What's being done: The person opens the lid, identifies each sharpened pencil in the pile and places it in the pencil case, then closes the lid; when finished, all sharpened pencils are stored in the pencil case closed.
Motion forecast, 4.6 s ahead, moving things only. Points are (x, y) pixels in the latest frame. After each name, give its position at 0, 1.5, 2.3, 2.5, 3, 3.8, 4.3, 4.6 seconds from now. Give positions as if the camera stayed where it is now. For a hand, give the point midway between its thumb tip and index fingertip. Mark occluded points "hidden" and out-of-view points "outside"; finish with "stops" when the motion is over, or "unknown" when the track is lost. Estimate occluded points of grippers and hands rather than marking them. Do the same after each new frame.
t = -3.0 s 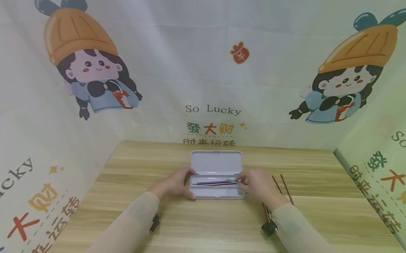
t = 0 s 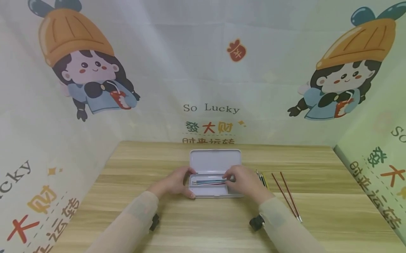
dark green pencil: hidden (270, 198) (270, 198) (270, 198) (271, 197) (275, 195) (274, 191) (266, 188)
right hand: (219, 177) (247, 182) (255, 184) (255, 184) (257, 183) (258, 182) (254, 180) (249, 181)

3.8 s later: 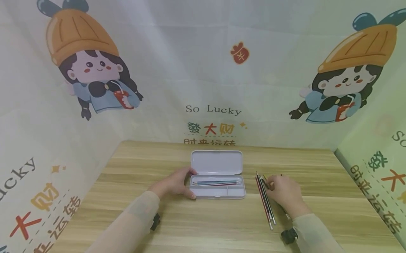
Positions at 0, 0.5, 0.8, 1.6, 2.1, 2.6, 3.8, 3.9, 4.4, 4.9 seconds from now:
dark green pencil: (275, 197) (275, 193) (267, 190) (236, 183) (222, 183) (218, 182) stops
right hand: (258, 184) (255, 182) (249, 183) (236, 181) (223, 179) (215, 178) (208, 177) (210, 178) (224, 179) (235, 180)

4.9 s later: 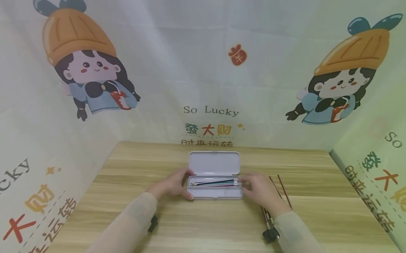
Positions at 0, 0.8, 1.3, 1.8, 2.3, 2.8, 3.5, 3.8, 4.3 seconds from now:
dark striped pencil: hidden (265, 200) (265, 200) (269, 199) (270, 198) (268, 195) (232, 184) (223, 185) (215, 183)
right hand: (233, 181) (249, 181) (251, 182) (253, 184) (254, 183) (249, 181) (232, 183) (227, 182) (213, 179)

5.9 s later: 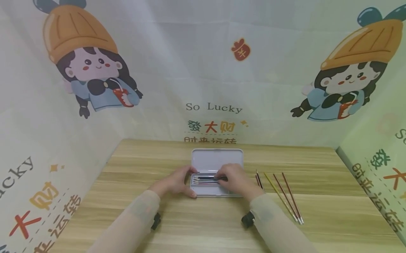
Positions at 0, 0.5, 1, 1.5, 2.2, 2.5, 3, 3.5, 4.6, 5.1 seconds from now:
black pencil: (265, 195) (265, 195) (265, 195) (265, 195) (266, 194) (269, 193) (273, 191) (273, 191) (241, 183) (223, 179)
right hand: (211, 176) (229, 178) (241, 181) (250, 181) (253, 181) (254, 181) (258, 181) (257, 180) (239, 180) (227, 178)

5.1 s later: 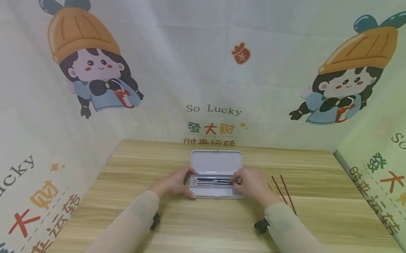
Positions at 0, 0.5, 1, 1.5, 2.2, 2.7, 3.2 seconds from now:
white pencil case with hinged lid: (217, 174) (217, 174) (217, 174) (217, 174) (217, 174) (217, 177) (217, 185)
right hand: (226, 180) (214, 177) (207, 177) (209, 175) (227, 153) (229, 156) (231, 171)

